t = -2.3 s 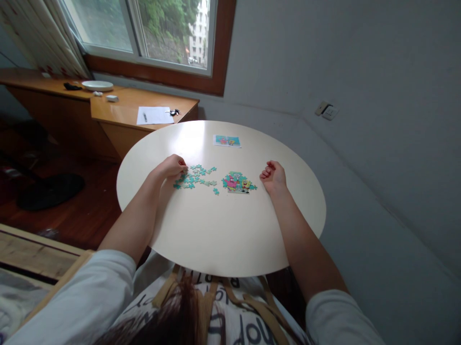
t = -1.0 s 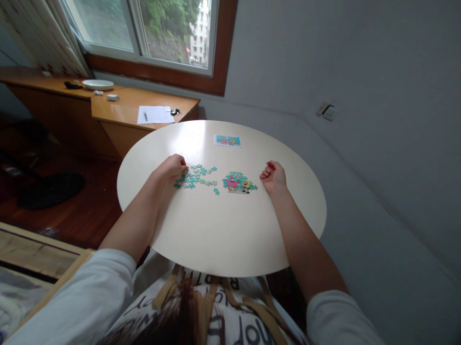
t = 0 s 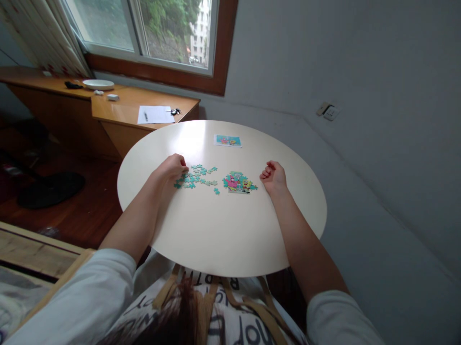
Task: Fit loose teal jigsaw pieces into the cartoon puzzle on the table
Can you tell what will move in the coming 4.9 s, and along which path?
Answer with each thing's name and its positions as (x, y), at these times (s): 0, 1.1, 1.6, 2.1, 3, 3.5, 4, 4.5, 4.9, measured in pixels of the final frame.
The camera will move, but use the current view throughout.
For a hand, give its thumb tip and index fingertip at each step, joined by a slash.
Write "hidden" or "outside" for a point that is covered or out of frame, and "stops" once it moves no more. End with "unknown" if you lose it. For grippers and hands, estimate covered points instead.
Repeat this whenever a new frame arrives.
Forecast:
left hand: (187, 170)/(184, 170) (192, 173)/(197, 174) (188, 167)/(194, 167) (192, 173)/(197, 172) (196, 174)/(196, 173) (196, 174)/(195, 173) (196, 174)/(195, 173) (195, 171)/(195, 172) (191, 167)/(198, 165)

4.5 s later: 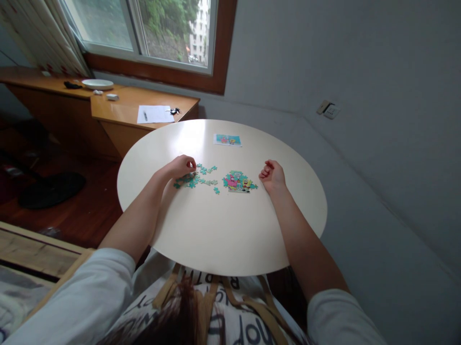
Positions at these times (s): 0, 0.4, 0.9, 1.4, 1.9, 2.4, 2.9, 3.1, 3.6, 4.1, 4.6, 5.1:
pile of loose teal jigsaw pieces: (196, 178) (196, 178) (196, 178) (196, 178) (196, 180) (197, 180) (202, 181) (203, 184) (200, 188) (202, 187) (212, 198) (213, 201)
left hand: (195, 171)/(195, 171) (191, 167)/(198, 164) (195, 169)/(202, 168) (195, 165)/(197, 163) (205, 168)/(206, 173) (209, 169)/(210, 176) (214, 164)/(216, 164) (220, 170)/(221, 174) (217, 166)/(221, 180) (196, 174)/(201, 172) (216, 175)/(227, 183) (213, 171)/(225, 188)
right hand: (267, 159)/(268, 164) (267, 160)/(268, 163) (266, 160)/(268, 164) (265, 160)/(267, 164) (250, 163)/(252, 168) (227, 177)/(223, 176) (220, 184)/(219, 174) (223, 181)/(222, 173) (227, 179)/(226, 170) (213, 184)/(209, 174) (219, 172)/(213, 168) (223, 168)/(213, 170)

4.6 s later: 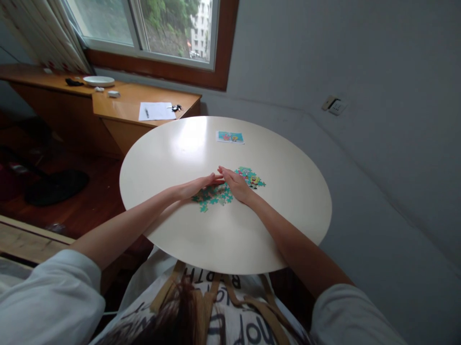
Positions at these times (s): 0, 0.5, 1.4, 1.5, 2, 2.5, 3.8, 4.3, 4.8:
partly assembled cartoon puzzle: (249, 178) (249, 178) (249, 178) (249, 178) (245, 178) hidden (267, 190) stops
left hand: (217, 172)/(229, 180) (215, 168)/(227, 186) (214, 159)/(214, 171) (215, 160)/(214, 171) (215, 162)/(214, 172) (215, 162)/(214, 172) (213, 163)/(212, 169) stops
right hand: (221, 170)/(215, 166) (225, 166)/(214, 168) (239, 181)/(246, 190) (240, 182)/(251, 191) (236, 173)/(238, 182) (233, 178)/(230, 170) (251, 181)/(251, 169) (249, 193)/(249, 167) (241, 173)/(240, 173)

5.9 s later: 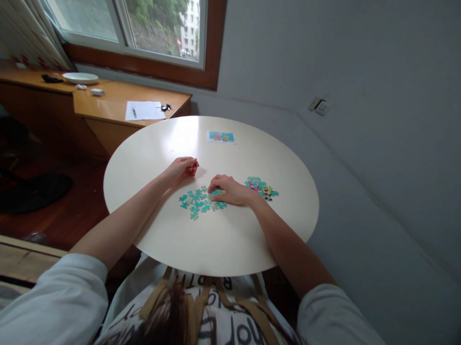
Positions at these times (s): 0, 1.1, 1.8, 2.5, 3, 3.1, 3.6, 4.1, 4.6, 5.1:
single teal jigsaw piece: hidden hidden (206, 188) (244, 184) (247, 185) (248, 185) (245, 188) (243, 187) (237, 185) (225, 183)
right hand: (212, 200)/(209, 195) (202, 191)/(202, 187) (203, 192)/(205, 187) (244, 188)/(243, 185) (247, 193)/(251, 189) (248, 194)/(253, 189) (248, 193)/(247, 190) (246, 189)/(242, 189) (236, 184)/(234, 183) (224, 183)/(222, 183)

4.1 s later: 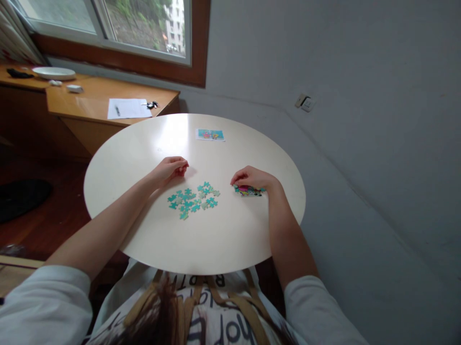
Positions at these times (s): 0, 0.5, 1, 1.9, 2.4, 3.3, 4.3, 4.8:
single teal jigsaw piece: (233, 184) (227, 182) (215, 181) stops
right hand: (236, 186)/(232, 187) (226, 182)/(224, 181) (214, 181)/(212, 181) (216, 174)/(215, 175) (215, 176)/(214, 177) (215, 177)/(213, 178) (216, 175)/(215, 176) (237, 159)/(236, 160)

